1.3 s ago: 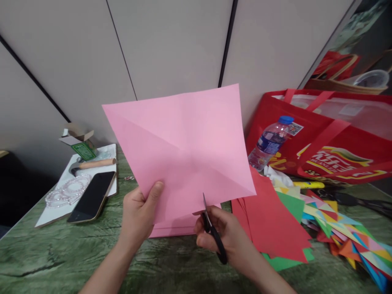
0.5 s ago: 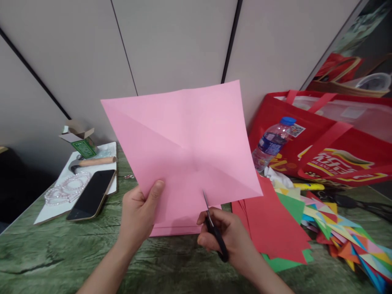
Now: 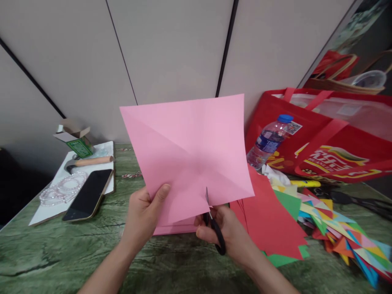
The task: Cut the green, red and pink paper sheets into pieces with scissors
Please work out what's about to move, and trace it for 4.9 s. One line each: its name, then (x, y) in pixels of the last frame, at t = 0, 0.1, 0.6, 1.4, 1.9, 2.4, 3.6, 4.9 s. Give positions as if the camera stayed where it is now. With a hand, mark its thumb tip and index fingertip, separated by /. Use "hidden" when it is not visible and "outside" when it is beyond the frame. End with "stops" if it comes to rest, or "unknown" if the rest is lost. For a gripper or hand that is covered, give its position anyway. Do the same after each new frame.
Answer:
pink paper sheet: (189, 155) (189, 156) (188, 155) (187, 154) (196, 162) (196, 161) (193, 165) (185, 195)
black-handled scissors: (212, 220) (212, 221) (210, 220) (210, 218) (215, 221) (215, 221) (216, 220) (236, 191)
left hand: (166, 186)/(167, 197) (167, 187)/(168, 197) (164, 186)/(165, 195) (164, 187)/(164, 197) (168, 188)/(166, 204) (168, 189)/(164, 205) (170, 189)/(167, 205) (172, 198)/(177, 203)
right hand: (193, 233)/(200, 215) (193, 231)/(200, 217) (193, 230)/(198, 222) (192, 224)/(199, 221) (193, 228)/(199, 221) (193, 226)/(201, 225) (195, 230)/(202, 215) (220, 192)/(221, 181)

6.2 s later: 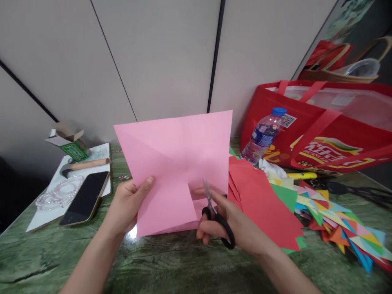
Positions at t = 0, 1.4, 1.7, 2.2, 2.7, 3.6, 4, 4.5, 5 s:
pink paper sheet: (181, 169) (191, 176) (190, 176) (191, 176) (187, 184) (190, 188) (190, 189) stops
left hand: (158, 180)/(158, 183) (167, 191)/(169, 202) (167, 191)/(167, 202) (168, 191)/(170, 203) (168, 191)/(169, 200) (173, 194)/(170, 206) (172, 194)/(170, 208) (172, 194)/(170, 207) (172, 196)/(174, 206)
right hand: (200, 227)/(193, 196) (191, 234)/(189, 207) (191, 233)/(189, 208) (191, 224)/(190, 211) (192, 221)/(190, 211) (195, 218)/(193, 201) (201, 207)/(195, 205) (199, 212)/(198, 208) (199, 212)/(200, 211)

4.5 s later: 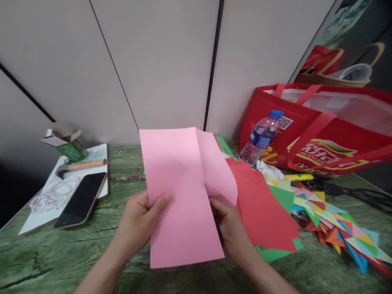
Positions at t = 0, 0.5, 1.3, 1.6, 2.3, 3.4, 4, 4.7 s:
pink paper sheet: (187, 192) (186, 192) (188, 200) (188, 200) (187, 200) (183, 204) (188, 209) (186, 211)
right hand: (197, 214)/(196, 210) (197, 214)/(198, 212) (190, 225)/(192, 206) (192, 222)/(193, 207) (194, 218)/(195, 211) (197, 212)/(193, 206) (193, 220)/(194, 202) (201, 211)/(198, 206)

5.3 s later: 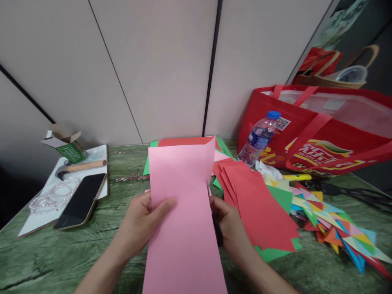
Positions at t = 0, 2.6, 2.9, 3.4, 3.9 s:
pink paper sheet: (184, 212) hidden (177, 162) (164, 163) (159, 173)
black-handled scissors: (214, 215) (219, 215) (235, 207) (221, 193) (185, 216)
right hand: (200, 214)/(199, 212) (205, 217)/(203, 203) (221, 205)/(214, 196) (210, 183)/(212, 183) (169, 249)/(172, 220)

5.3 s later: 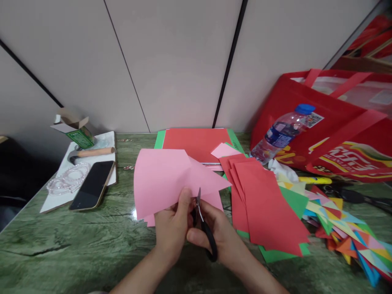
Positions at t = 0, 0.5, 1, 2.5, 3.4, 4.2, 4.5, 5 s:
pink paper sheet: (171, 179) (172, 178) (173, 177) (174, 180) (171, 183) (176, 185) stops
left hand: (190, 189)/(194, 209) (191, 189)/(193, 214) (190, 190)/(192, 216) (189, 191)/(195, 205) (186, 188)/(186, 194) (189, 191)/(192, 204) (191, 190)/(193, 212) (189, 190)/(194, 208)
right hand: (188, 243)/(184, 215) (185, 247)/(184, 215) (185, 246)/(182, 210) (181, 241)/(189, 224) (183, 241)/(186, 220) (183, 238)/(188, 222) (183, 236)/(188, 221) (183, 232)/(188, 220)

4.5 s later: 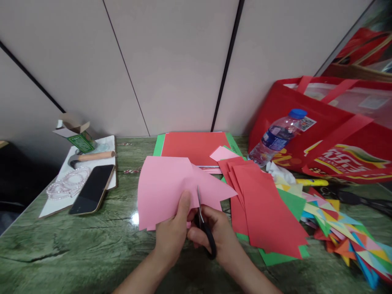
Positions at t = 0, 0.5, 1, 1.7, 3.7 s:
pink paper sheet: (176, 188) (176, 188) (180, 190) (181, 191) (188, 194)
left hand: (190, 193)/(193, 214) (189, 193)/(193, 211) (189, 195)/(190, 199) (192, 196)/(197, 215) (201, 199)/(203, 227)
right hand: (182, 238)/(188, 223) (183, 234)/(187, 223) (185, 231)/(191, 223) (185, 230)/(191, 221) (189, 225)/(192, 212)

